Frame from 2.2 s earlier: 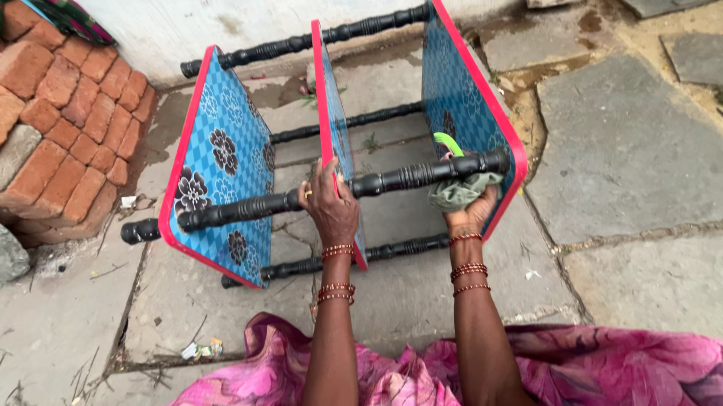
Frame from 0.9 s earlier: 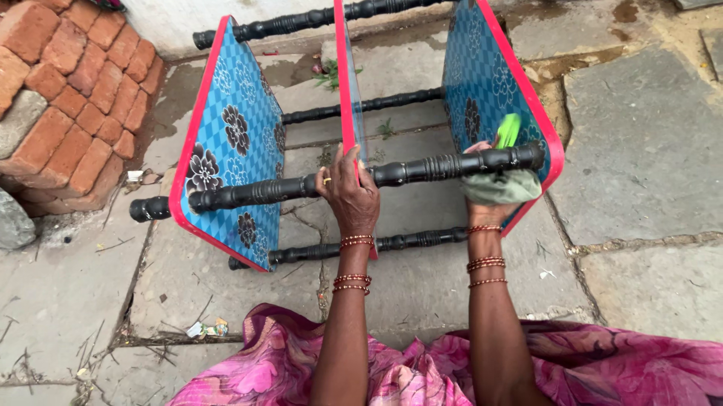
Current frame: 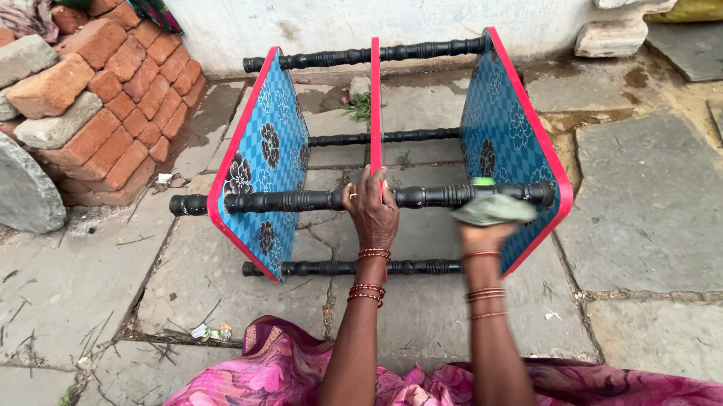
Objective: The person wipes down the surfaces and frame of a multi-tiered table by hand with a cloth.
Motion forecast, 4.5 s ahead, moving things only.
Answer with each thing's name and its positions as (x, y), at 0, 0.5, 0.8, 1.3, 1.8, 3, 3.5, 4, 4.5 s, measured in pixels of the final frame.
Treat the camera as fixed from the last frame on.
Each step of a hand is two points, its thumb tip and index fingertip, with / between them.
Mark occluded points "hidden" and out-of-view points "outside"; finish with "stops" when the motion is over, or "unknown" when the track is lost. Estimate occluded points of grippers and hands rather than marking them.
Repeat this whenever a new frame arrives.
grey-green cloth with pink and lime patches: (493, 209) (398, 226) (438, 182) (398, 194) (412, 175) (365, 110) (363, 76) (361, 67) (360, 119)
left hand: (384, 184)/(382, 167) (372, 174)/(370, 168) (346, 178)/(347, 178) (345, 179)/(348, 179) (349, 177)/(348, 190) (386, 162)/(390, 121) (386, 172)/(393, 171) (385, 172)/(383, 174) (382, 158)/(379, 152)
right hand: (529, 201)/(511, 204) (427, 211)/(405, 200) (431, 173)/(458, 155) (386, 190)/(397, 162) (422, 156)/(441, 145) (367, 147)/(352, 107) (362, 75)/(364, 57) (361, 65)/(365, 49) (366, 133)/(356, 105)

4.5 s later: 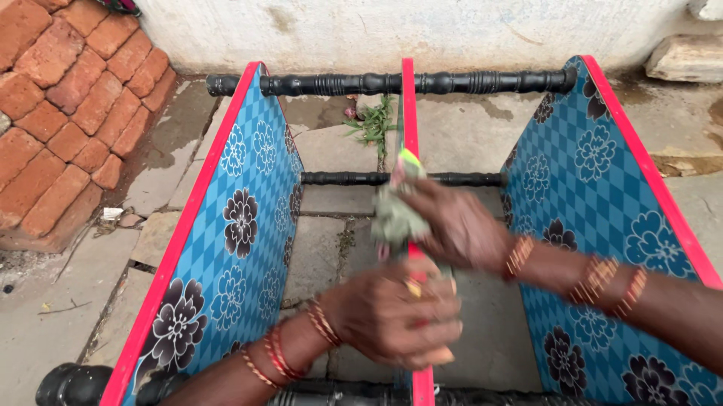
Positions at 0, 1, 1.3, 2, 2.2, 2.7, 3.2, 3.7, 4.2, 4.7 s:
grey-green cloth with pink and lime patches: (398, 210) (438, 246) (404, 164) (412, 162) (426, 212) (415, 187) (450, 195) (443, 157) (444, 295) (434, 331)
left hand: (446, 336)/(439, 317) outside/(453, 386) (454, 318)/(433, 303) (394, 223)/(401, 188) (371, 202)/(377, 184) (365, 189)/(367, 164) (442, 255)/(437, 190) (456, 171)/(430, 133) (465, 158)/(427, 128) (452, 152)/(431, 126)
right hand: (406, 234)/(393, 185) (401, 301)/(407, 285) (393, 177)/(411, 151) (396, 178)/(391, 153) (412, 220)/(406, 206) (400, 194)/(402, 166) (446, 183)/(434, 182) (445, 153)/(431, 152) (440, 262)/(431, 268) (431, 308)/(425, 309)

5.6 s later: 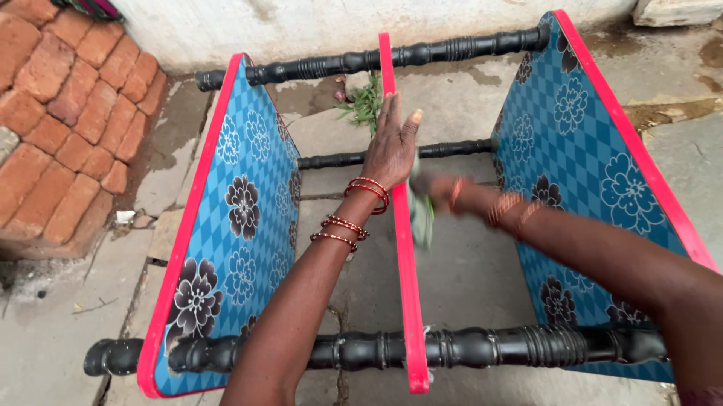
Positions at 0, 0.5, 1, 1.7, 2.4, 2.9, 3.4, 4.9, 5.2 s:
grey-green cloth with pink and lime patches: (420, 209) (412, 201) (409, 200) (428, 257) (414, 112) (355, 126) (389, 189) (397, 242) (378, 161)
left hand: (415, 114)/(393, 92) (417, 97)/(387, 73) (424, 98)/(388, 71) (416, 124)/(391, 101) (370, 106)/(398, 106) (342, 100)/(351, 96) (385, 169)/(384, 174) (394, 207)/(392, 205) (388, 170)/(387, 150)
right hand: (421, 202)/(409, 185) (401, 163)/(391, 144) (413, 192)/(404, 185) (431, 279)/(428, 257) (429, 96)/(416, 78) (362, 169)/(368, 103) (387, 177)/(396, 123) stops

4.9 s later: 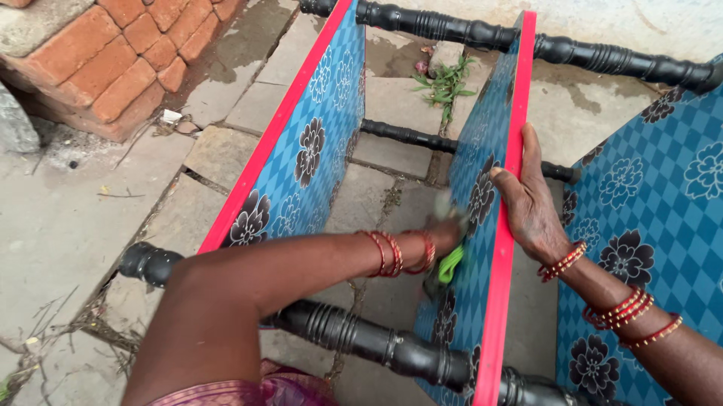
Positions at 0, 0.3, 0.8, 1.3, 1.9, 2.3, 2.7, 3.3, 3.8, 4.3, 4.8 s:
grey-green cloth with pink and lime patches: (447, 242) (478, 154) (439, 287) (433, 268) (471, 284) (395, 99) (349, 113) (313, 184) (321, 198) (321, 167) (320, 108)
left hand: (462, 207)/(455, 202) (487, 168)/(491, 145) (457, 255)/(469, 265) (455, 222)/(459, 242) (498, 268)/(490, 278) (392, 111)/(386, 84) (348, 89)/(343, 85) (346, 120)/(338, 113) (329, 159)/(327, 157) (320, 126)/(324, 102) (325, 87)/(291, 18)
right hand: (498, 172)/(530, 125) (503, 172)/(531, 124) (498, 169)/(531, 124) (505, 169)/(535, 129) (503, 170)/(536, 128) (506, 167)/(537, 126) (503, 167)/(529, 122) (510, 163)/(529, 120) (389, 173)/(386, 110) (341, 121)/(333, 109) (324, 98)/(314, 41)

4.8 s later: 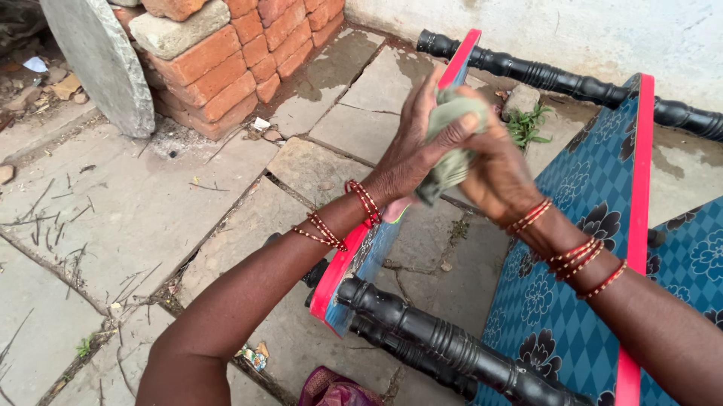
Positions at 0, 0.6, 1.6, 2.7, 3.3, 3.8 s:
grey-green cloth with pink and lime patches: (447, 141) (416, 102) (396, 204) (438, 133) (436, 100) (402, 244)
left hand: (465, 124)/(432, 61) (416, 120)/(416, 80) (384, 245)/(391, 204) (435, 165)/(439, 154) (451, 138)/(439, 141) (384, 277)/(408, 262)
right hand: (459, 133)/(454, 83) (423, 156)/(431, 88) (478, 141)/(457, 123) (486, 140)/(474, 108) (481, 136)/(466, 112) (480, 141)/(464, 115)

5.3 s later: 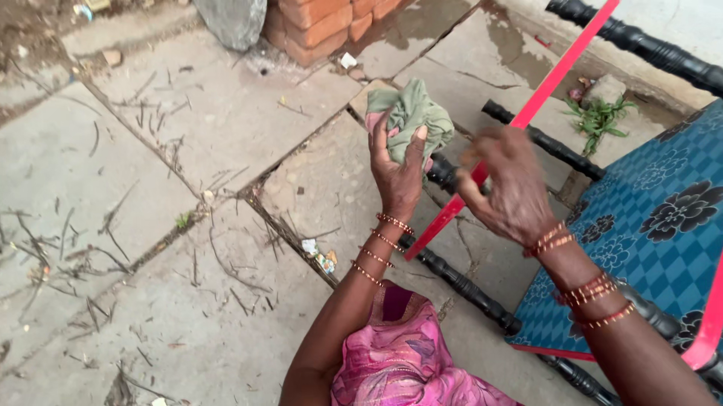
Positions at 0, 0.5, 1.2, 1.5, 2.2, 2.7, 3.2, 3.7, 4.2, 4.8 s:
grey-green cloth with pink and lime patches: (411, 122) (395, 125) (430, 165) (403, 194) (420, 191) (414, 196) (461, 141) (513, 173) (537, 212) (573, 224)
left hand: (421, 133)/(394, 112) (401, 132)/(383, 117) (435, 196)/(425, 171) (414, 194)/(400, 186) (408, 172)/(418, 173) (427, 207)/(399, 184) (464, 154)/(457, 125) (496, 202)/(514, 168) (531, 233)/(545, 209) (602, 251)/(593, 226)
right hand: (463, 180)/(474, 167) (444, 191)/(449, 172) (465, 147)/(465, 144) (467, 151)/(462, 150) (469, 153)/(459, 146) (474, 158)/(472, 139) (488, 152)/(500, 120) (507, 179)/(516, 164) (578, 217)/(575, 195) (626, 220)/(622, 203)

